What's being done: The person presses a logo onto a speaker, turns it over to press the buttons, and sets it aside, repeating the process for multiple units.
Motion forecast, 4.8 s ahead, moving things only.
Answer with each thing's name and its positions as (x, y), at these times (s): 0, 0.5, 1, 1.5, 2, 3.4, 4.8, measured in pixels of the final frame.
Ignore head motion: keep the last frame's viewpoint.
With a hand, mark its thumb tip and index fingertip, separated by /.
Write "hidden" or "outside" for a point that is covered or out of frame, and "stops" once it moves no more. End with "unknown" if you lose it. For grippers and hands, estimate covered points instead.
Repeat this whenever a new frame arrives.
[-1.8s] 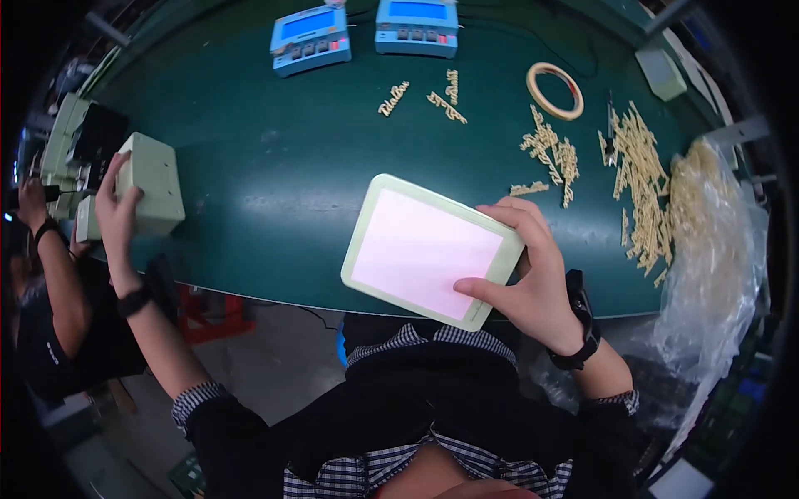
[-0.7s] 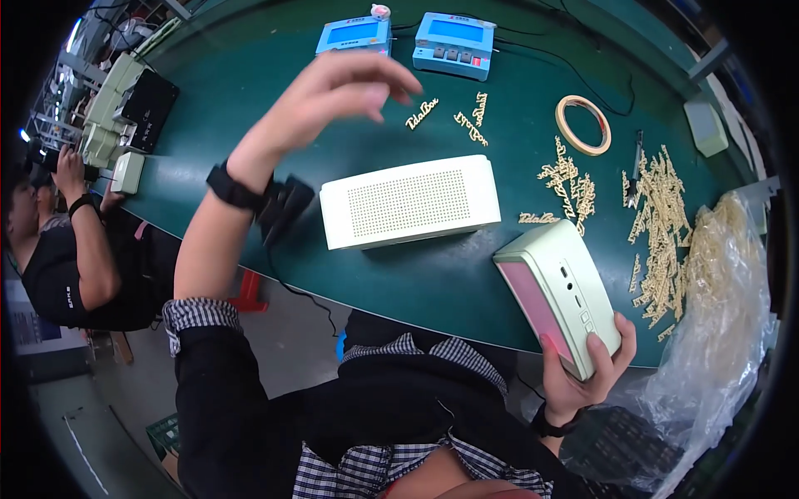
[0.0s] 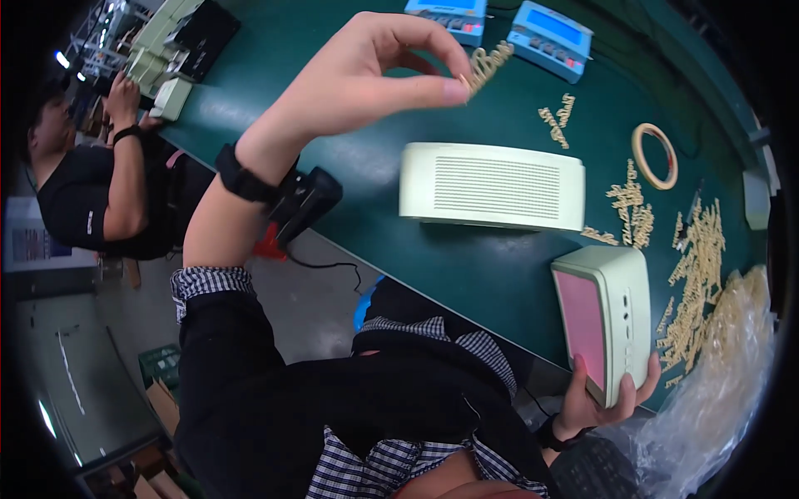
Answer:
pale green speaker: (604, 322) (603, 320) (602, 320) (602, 320) (604, 320) (607, 315) (608, 304)
pale green speaker: (492, 187) (492, 187) (492, 187) (490, 187) (493, 185) (499, 178) (501, 167)
gold script logo: (488, 66) (497, 153) (491, 167) (494, 168) (497, 166) (507, 134) (496, 161)
left hand: (461, 99)/(465, 94) (466, 170)/(475, 165) (459, 178)/(470, 170) (466, 174)/(483, 156) (476, 166)/(508, 145) (447, 150)/(465, 139) (448, 190)/(464, 153)

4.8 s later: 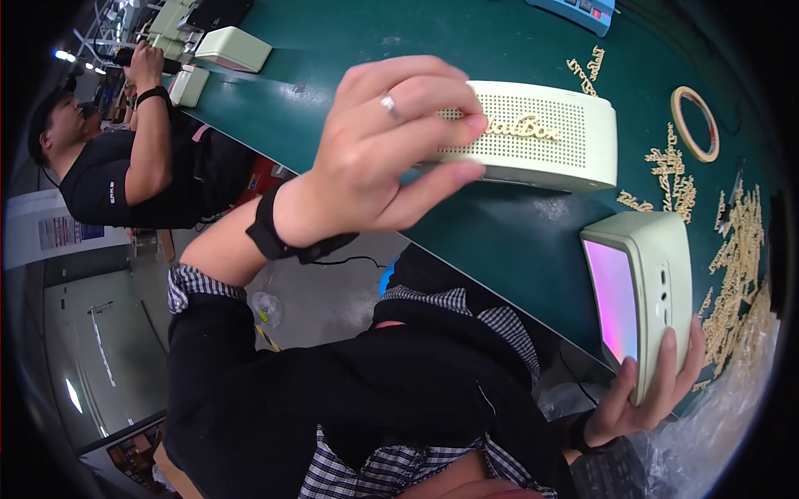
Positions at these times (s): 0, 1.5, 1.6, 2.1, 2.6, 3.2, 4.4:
pale green speaker: (639, 299) (628, 308) (630, 310) (632, 308) (640, 323) (727, 313) hidden
pale green speaker: (518, 136) (498, 148) (502, 148) (502, 202) (517, 192) (521, 182) (532, 196)
gold script logo: (514, 128) (498, 133) (505, 131) (491, 212) hidden hidden hidden
left hand: (457, 163)/(474, 120) (518, 138)/(483, 137) (514, 155)/(484, 145) (505, 223)/(503, 150) (487, 214)/(560, 148) (476, 205)/(562, 138) (489, 222)/(554, 147)
right hand: (640, 358)/(672, 321) (621, 354)/(657, 328) (623, 350)/(659, 326) (619, 349)/(656, 328) (629, 362)/(670, 346) unknown

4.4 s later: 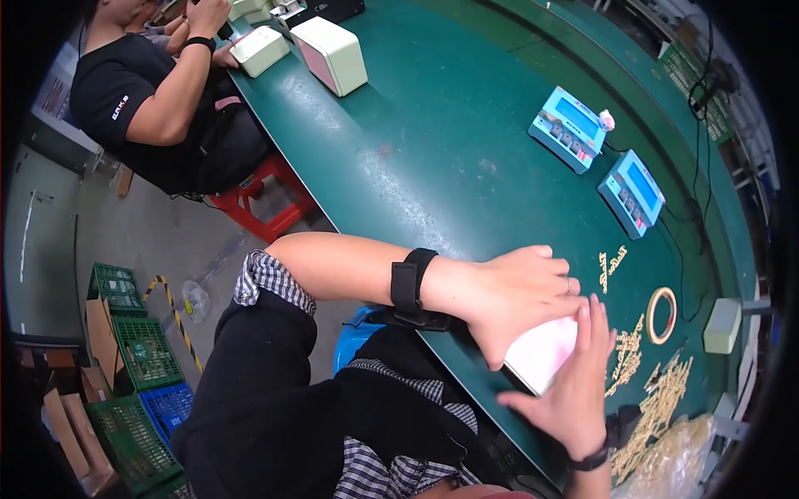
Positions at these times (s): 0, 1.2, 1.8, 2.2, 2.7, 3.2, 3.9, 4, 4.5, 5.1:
pale green speaker: (543, 343) (560, 299) stops
pale green speaker: (330, 55) (328, 62) (545, 401) (544, 403) (539, 407) (537, 407) (539, 410) (539, 409) (540, 402) (539, 400)
gold script logo: hidden (589, 358) (614, 443) (569, 426) (564, 427) (564, 420) (562, 424) (561, 422) (555, 413) (549, 414)
left hand: (498, 346)/(567, 312) (317, 40)/(313, 20) (518, 411)/(586, 406) (515, 412)/(592, 391) (508, 415)/(583, 397) (509, 415)/(585, 399) (506, 417)/(585, 403) (506, 416)/(584, 402) (544, 415)/(583, 381) (538, 414)/(563, 394)
right hand: (513, 389)/(586, 303) (588, 379)/(599, 360) (603, 455)/(622, 444) (549, 433)/(566, 416) (550, 432)/(564, 418) (546, 431)/(559, 413) (544, 433)/(557, 415) (545, 432)/(556, 415) (525, 454)/(554, 418) (558, 416)/(577, 395)

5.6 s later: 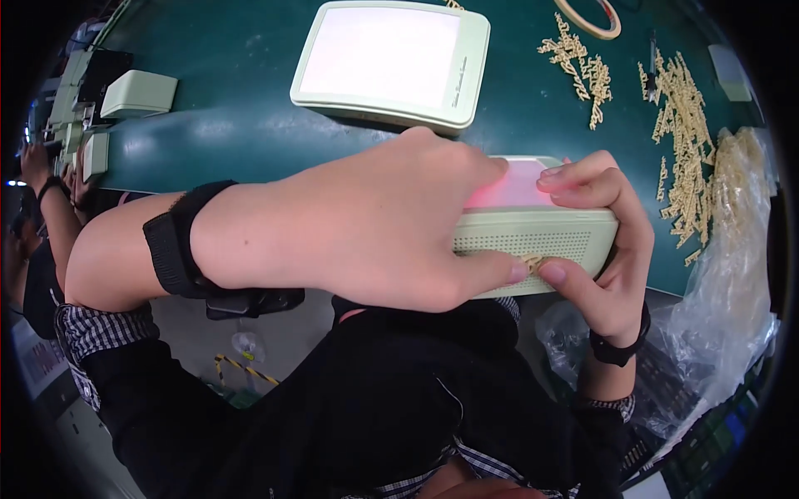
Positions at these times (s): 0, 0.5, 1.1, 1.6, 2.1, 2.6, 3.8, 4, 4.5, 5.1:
pale green speaker: (391, 66) (391, 66) (391, 66) (391, 66) (386, 59) (317, 26) (334, 26) stops
pale green speaker: (512, 231) (475, 283) (535, 230) (549, 246) (625, 219) (608, 205) (594, 229) (584, 233) (596, 234) (641, 242)
gold script logo: (532, 264) (469, 349) hidden hidden hidden hidden hidden hidden hidden hidden
left hand: (483, 280)/(475, 214) (464, 326)/(496, 223) (479, 256)/(564, 374) (459, 230)/(573, 247) (425, 141)/(453, 71) (274, 58)/(293, 32) (328, 70)/outside (325, 67)/outside (337, 62)/outside (316, 78)/outside
right hand: (531, 274)/(547, 211) (556, 372)/(577, 259) (599, 341)/(486, 190) (627, 311)/(540, 188) (671, 317)/(641, 204) (650, 300)/(630, 202) (629, 340)/(612, 235) (619, 315)/(582, 236) (627, 285)/(597, 217) (664, 260)/(634, 192)

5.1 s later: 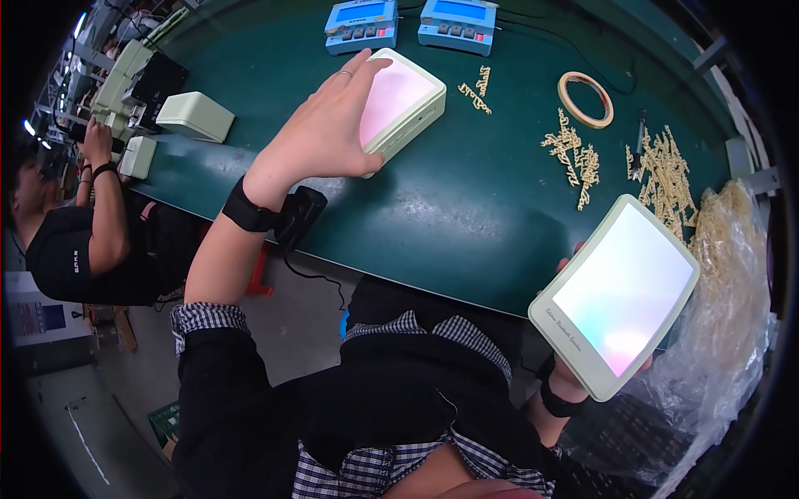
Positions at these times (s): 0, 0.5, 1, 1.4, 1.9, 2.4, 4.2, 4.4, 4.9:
pale green speaker: (391, 107) (391, 108) (390, 108) (395, 109) (459, 168) (489, 195) (534, 242) (543, 244) (540, 235)
pale green speaker: (615, 294) (609, 288) (599, 283) (584, 273) (573, 255) (589, 242) (589, 242) (619, 213) (605, 199)
left hand: (371, 149)/(384, 61) (374, 150)/(385, 53) (381, 154)/(370, 60) (401, 132)/(382, 52) (470, 161)/(436, 113) (501, 191)/(464, 146) (563, 253)/(501, 182) (421, 75)/(366, 67) (199, 103)/(175, 93)
right hand: (635, 308)/(612, 255) (636, 303)/(614, 254) (637, 329)/(618, 285) (635, 314)/(605, 267) (592, 245)/(578, 213) (552, 287)/(620, 224) (535, 288)/(598, 227) (553, 302)/(610, 228) (560, 287)/(613, 246)

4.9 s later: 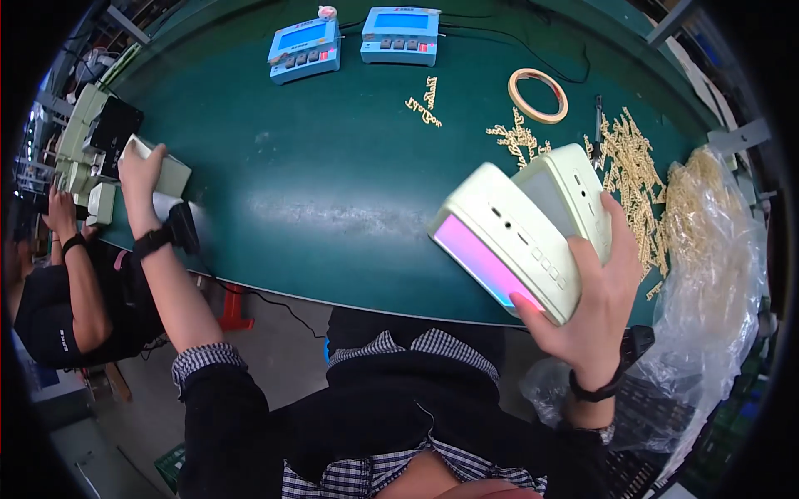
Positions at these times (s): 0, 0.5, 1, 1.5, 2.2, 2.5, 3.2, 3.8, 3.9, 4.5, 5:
pale green speaker: (506, 246) (605, 102) (630, 54) (624, 49) (626, 70) stops
pale green speaker: (568, 200) (638, 87) (655, 48) (645, 77) (668, 101) stops
pale green speaker: (159, 172) (426, 228) (438, 225) (438, 225) (427, 223) (427, 225) (439, 222) (437, 227) (437, 228) (450, 274) (431, 301)
gold script logo: (423, 112) (423, 112) (416, 124) (427, 136) (459, 223) (457, 225) (449, 227) (460, 230) (462, 232) (464, 298) (435, 349)
left hand: (160, 145)/(136, 137) (362, 265)/(439, 225) (399, 119)/(403, 113) (380, 138)/(375, 119) (326, 194)/(316, 162) (363, 201)/(362, 164) (426, 230)/(440, 200) (439, 238)/(433, 219) (445, 246)/(431, 222) (416, 300)/(433, 239) (402, 332)/(462, 250)

